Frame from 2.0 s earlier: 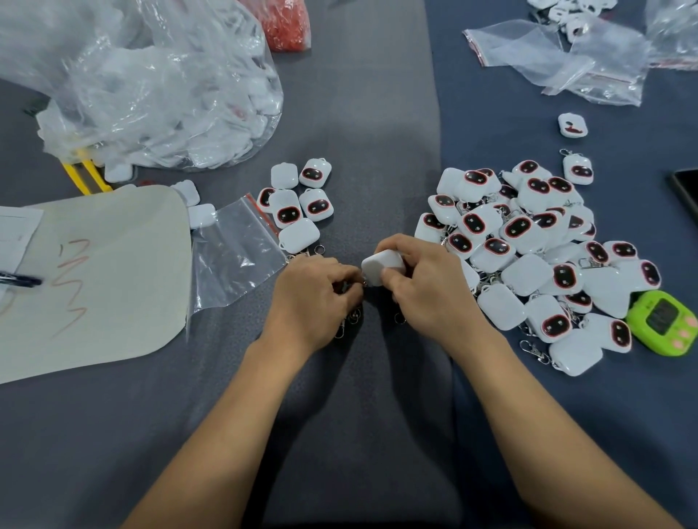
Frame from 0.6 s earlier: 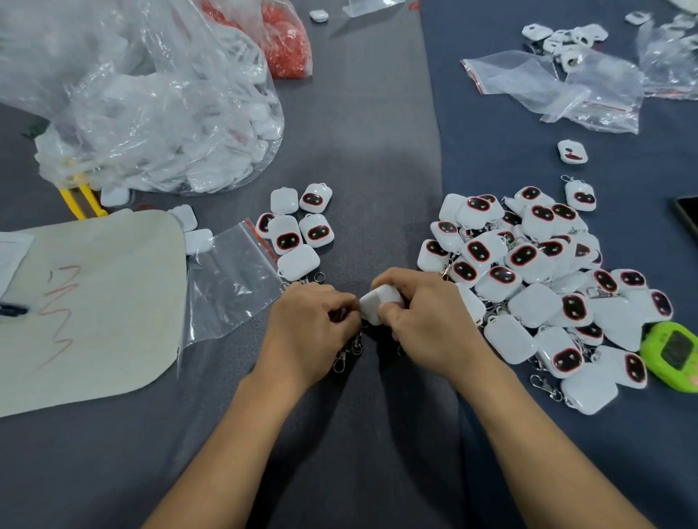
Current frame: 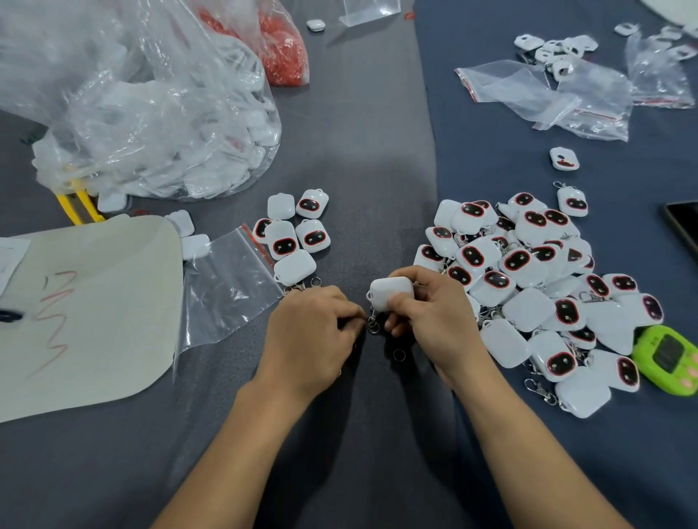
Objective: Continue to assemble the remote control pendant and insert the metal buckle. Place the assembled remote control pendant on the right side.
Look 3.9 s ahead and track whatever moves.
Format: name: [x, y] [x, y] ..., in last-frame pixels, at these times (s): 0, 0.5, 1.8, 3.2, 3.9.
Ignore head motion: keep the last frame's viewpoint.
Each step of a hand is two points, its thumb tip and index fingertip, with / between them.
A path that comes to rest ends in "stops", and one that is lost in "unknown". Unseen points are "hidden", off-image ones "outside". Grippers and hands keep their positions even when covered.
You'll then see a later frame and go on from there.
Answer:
white remote control pendant: [390, 292] [397, 289] [396, 301] [407, 299] [412, 292]
metal buckle with ring: [371, 322] [383, 316] [351, 301] [369, 314] hidden
left hand: [362, 318]/[369, 318] [377, 314]/[379, 314] [347, 301]/[352, 302] [367, 319]/[373, 314] [355, 306]/[350, 314]
right hand: [394, 302]/[384, 288] [396, 301]/[391, 286] [358, 307]/[356, 305] [372, 314]/[369, 312] [397, 302]/[399, 293]

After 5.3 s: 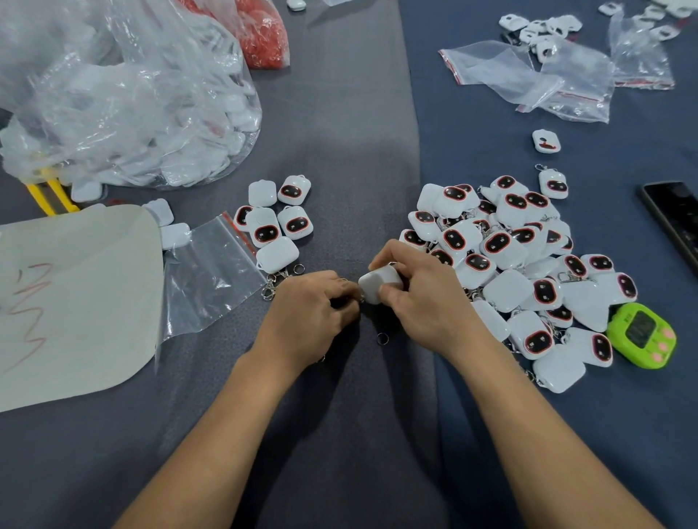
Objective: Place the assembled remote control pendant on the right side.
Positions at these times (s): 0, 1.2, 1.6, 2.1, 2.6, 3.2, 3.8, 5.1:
white remote control pendant: [381, 284] [381, 293] [393, 292] [390, 286] [392, 278] [388, 276] [379, 281] [367, 292]
metal buckle with ring: [359, 294] hidden [370, 297] [369, 295] [370, 282] [363, 285] hidden hidden
left hand: [352, 302]/[362, 295] [358, 304]/[366, 298] [367, 297]/[372, 285] [374, 303]/[369, 301] [371, 290]/[375, 282] [361, 289]/[358, 298] [343, 328]/[339, 328] [327, 321]/[324, 332]
right hand: [387, 289]/[374, 278] [386, 296]/[379, 288] [396, 295]/[386, 282] [390, 288]/[381, 275] [391, 279]/[383, 266] [383, 279]/[380, 265] [370, 290]/[364, 279] [369, 292]/[359, 279]

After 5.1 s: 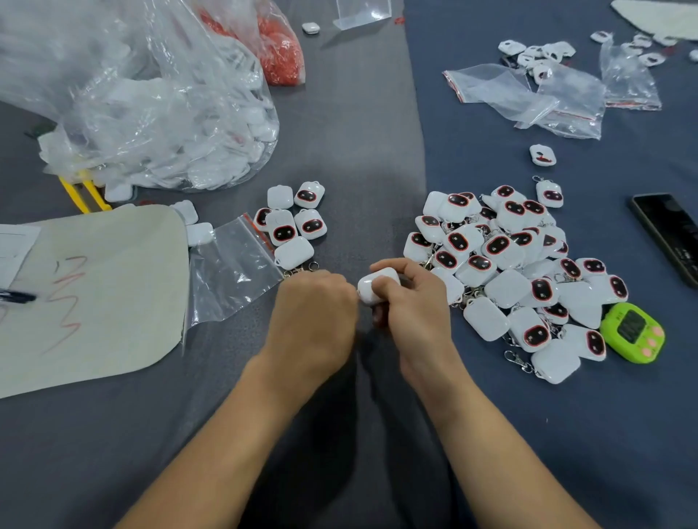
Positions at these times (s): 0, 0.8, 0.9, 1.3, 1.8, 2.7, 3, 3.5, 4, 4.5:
white remote control pendant: [377, 286] [374, 279] [379, 276] [376, 272] [443, 241] [424, 275] hidden hidden hidden hidden
white remote control pendant: [293, 253] [293, 253] [293, 253] [293, 253] [293, 253] [352, 238] [376, 229] [357, 254] [372, 242] [368, 243]
metal buckle with ring: hidden [349, 287] [349, 284] [343, 283] [426, 265] hidden hidden hidden hidden hidden
metal buckle with ring: hidden hidden hidden hidden hidden hidden [316, 253] [338, 275] [346, 263] [339, 260]
left hand: [340, 313]/[337, 322] [349, 293]/[349, 301] [352, 287]/[351, 280] [349, 284]/[348, 274] [340, 298]/[337, 290] [311, 285]/[311, 275] [313, 247]/[320, 242] [336, 260]/[341, 242] [345, 266]/[353, 262] [336, 256]/[342, 247]
right hand: [378, 287]/[370, 274] [375, 282]/[366, 268] [383, 278]/[374, 263] [379, 275]/[370, 259] [455, 248]/[433, 215] [359, 235]/[344, 228] [384, 224]/[369, 228] [344, 267]/[348, 257] [346, 261]/[350, 256] [343, 263]/[343, 258]

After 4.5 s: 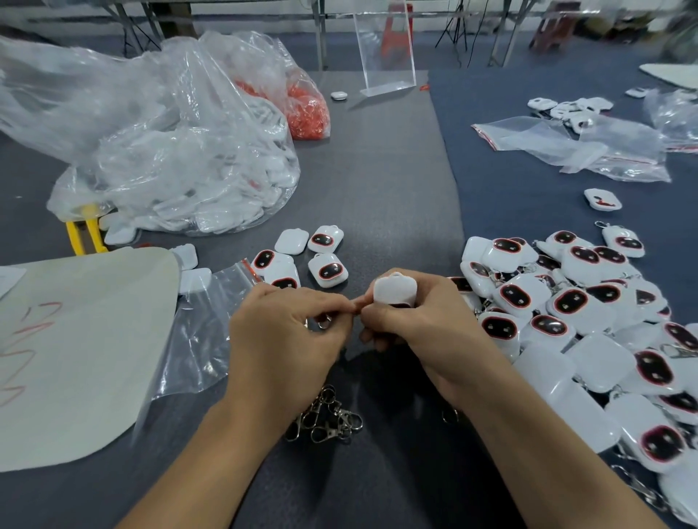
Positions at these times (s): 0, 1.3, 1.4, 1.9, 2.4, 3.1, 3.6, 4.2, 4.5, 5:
white remote control pendant: [395, 290] [398, 297] [396, 301] [397, 299] [389, 289] [386, 308] [384, 316] [389, 318] [393, 322] [396, 300]
metal buckle with ring: [356, 312] [366, 326] [365, 332] [364, 333] hidden hidden hidden hidden hidden [370, 307]
left hand: [351, 307]/[360, 295] [364, 325]/[370, 318] [360, 332]/[370, 324] [355, 333]/[363, 328] [352, 325]/[349, 332] [360, 332]/[369, 326] [366, 330]/[371, 325] [379, 325]/[370, 327] [373, 334]/[365, 337] [370, 309]/[374, 284]
right hand: [361, 316]/[362, 310] [372, 318]/[367, 324] [371, 325]/[367, 332] [365, 328]/[368, 331] [378, 302]/[385, 296] [380, 303]/[376, 297] [372, 311]/[373, 303] [369, 311]/[379, 310] [384, 320]/[383, 312] [392, 296]/[381, 291]

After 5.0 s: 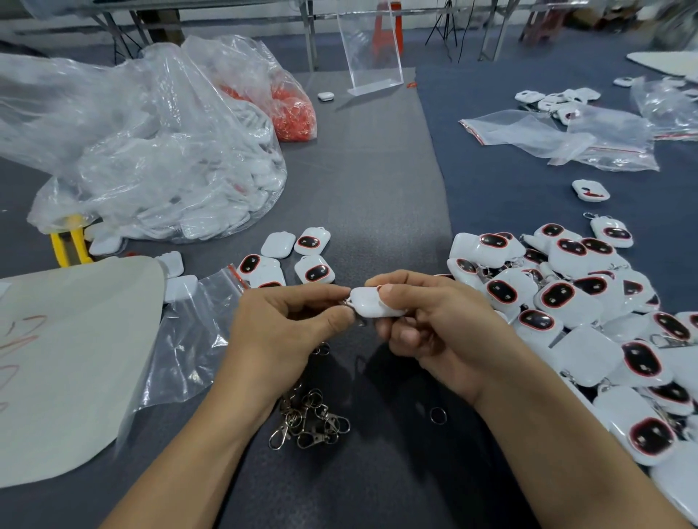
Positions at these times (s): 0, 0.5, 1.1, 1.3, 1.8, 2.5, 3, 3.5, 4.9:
white remote control pendant: [376, 301] [375, 299] [373, 301] [374, 296] [371, 296] [376, 299] [367, 301] [375, 295] [480, 305]
metal buckle with ring: [352, 309] [349, 306] [349, 310] [350, 317] [344, 310] [350, 315] [352, 315] [354, 315] [436, 324]
left hand: [353, 311]/[355, 285] [365, 319]/[356, 307] [348, 308]/[350, 296] [357, 303]/[358, 308] [348, 317]/[342, 331] [355, 322]/[359, 335] [344, 321]/[332, 349] [366, 303]/[377, 308] [314, 338]/[305, 333]
right hand: [376, 297]/[365, 292] [378, 300]/[361, 290] [374, 294]/[363, 286] [373, 293]/[363, 281] [367, 290]/[362, 282] [377, 287]/[363, 281] [370, 287]/[357, 286] [380, 287]/[352, 281] [337, 305]/[307, 255]

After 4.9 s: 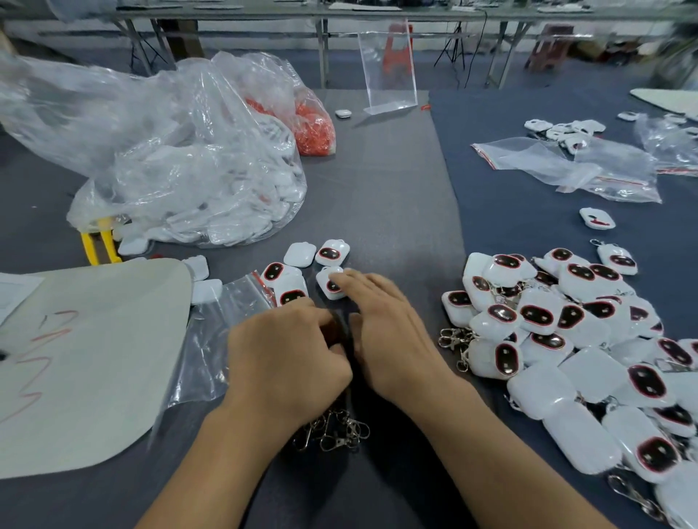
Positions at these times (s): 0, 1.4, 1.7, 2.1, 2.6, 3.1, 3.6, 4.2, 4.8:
white remote control pendant: [333, 284] [395, 306] [405, 299] [406, 305] [381, 327] [410, 296] [390, 312] [388, 321] [387, 319]
left hand: [338, 346]/[328, 341] [353, 316]/[363, 308] [359, 314]/[364, 305] [368, 327]/[376, 319] [310, 294]/[310, 276] [362, 339]/[366, 341] [362, 341]/[368, 341] [371, 336]/[374, 333] [363, 332]/[364, 325]
right hand: [358, 316]/[331, 266] [360, 321]/[363, 321] [371, 319]/[372, 315] [374, 327]/[376, 322] [371, 335]/[345, 335] [394, 304]/[394, 287] [385, 314]/[388, 296] [381, 311]/[381, 307] [385, 322]/[382, 308]

